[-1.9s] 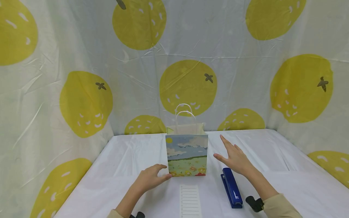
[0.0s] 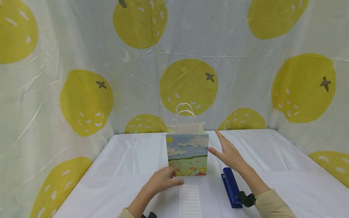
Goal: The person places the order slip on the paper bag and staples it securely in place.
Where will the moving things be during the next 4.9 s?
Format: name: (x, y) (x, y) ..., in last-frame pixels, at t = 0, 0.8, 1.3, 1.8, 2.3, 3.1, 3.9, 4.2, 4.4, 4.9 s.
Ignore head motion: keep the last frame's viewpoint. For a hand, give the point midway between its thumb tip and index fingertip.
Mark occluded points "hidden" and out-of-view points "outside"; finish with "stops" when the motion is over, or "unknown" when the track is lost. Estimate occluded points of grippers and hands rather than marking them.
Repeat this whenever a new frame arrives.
white paper order slip: (190, 202) (190, 202) (190, 202) (190, 202) (190, 202) (191, 201) (191, 202) (192, 202) (194, 202) (199, 194)
left hand: (186, 178) (189, 183) (190, 187) (190, 188) (191, 190) (191, 192) (191, 193) (191, 193) (191, 191) (194, 177)
right hand: (216, 139) (211, 138) (208, 137) unknown

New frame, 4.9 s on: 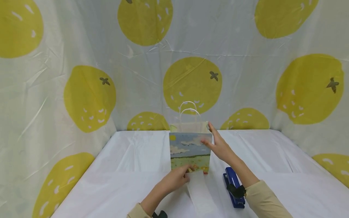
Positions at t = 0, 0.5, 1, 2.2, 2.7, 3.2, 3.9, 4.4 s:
white paper order slip: (201, 193) (193, 176) (191, 161) (190, 151) stops
left hand: (196, 176) (193, 162) (190, 151) (187, 140) (187, 138) (188, 137) stops

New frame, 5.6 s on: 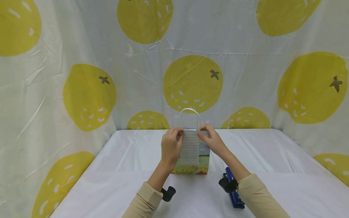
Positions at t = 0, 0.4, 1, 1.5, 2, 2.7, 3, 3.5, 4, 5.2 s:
left hand: (188, 134) (187, 134) (183, 130) (181, 129) (183, 131) (183, 135) stops

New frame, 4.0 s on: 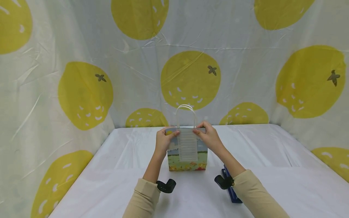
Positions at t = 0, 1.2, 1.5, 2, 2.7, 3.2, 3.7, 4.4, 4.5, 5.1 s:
right hand: (198, 131) (199, 130) (199, 130) (199, 129) (201, 129) (207, 127) (213, 134) (222, 143) (224, 145) (232, 153)

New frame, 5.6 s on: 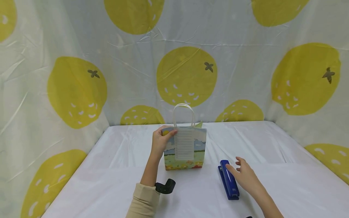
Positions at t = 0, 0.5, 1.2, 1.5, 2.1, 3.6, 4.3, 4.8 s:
blue stapler: (229, 180) (229, 180) (229, 180) (229, 180) (229, 179) (225, 162) (225, 158) (226, 151)
right hand: (236, 162) (236, 173) (235, 180) (235, 180) (234, 179) (230, 162) (233, 157) (236, 152)

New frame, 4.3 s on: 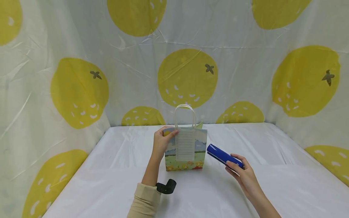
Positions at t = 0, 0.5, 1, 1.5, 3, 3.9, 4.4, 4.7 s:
blue stapler: (225, 158) (226, 152) (228, 142) (229, 134) (222, 120) (214, 112) (207, 109) (204, 108)
right hand: (233, 157) (237, 153) (238, 142) (245, 131) (227, 115) (216, 108) (208, 107) (204, 107)

